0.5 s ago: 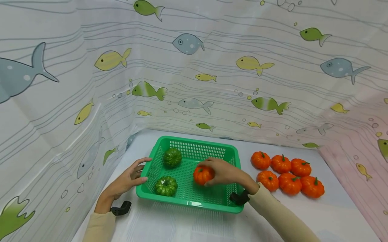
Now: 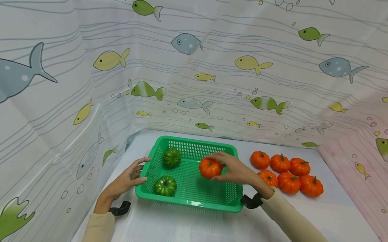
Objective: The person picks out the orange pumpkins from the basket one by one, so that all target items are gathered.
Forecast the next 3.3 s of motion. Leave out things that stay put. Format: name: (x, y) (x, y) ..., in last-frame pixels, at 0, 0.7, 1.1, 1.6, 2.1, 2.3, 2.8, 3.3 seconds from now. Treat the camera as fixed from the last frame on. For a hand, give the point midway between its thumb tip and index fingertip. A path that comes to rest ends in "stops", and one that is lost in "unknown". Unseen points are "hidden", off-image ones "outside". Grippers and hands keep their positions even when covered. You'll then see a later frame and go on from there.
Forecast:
orange toy pumpkin: (210, 168) (225, 168) (236, 170) (251, 174) (264, 185) (266, 191) (272, 198) (273, 200)
right hand: (205, 170) (221, 170) (233, 171) (250, 174) (261, 185) (263, 191) (269, 200) (271, 200)

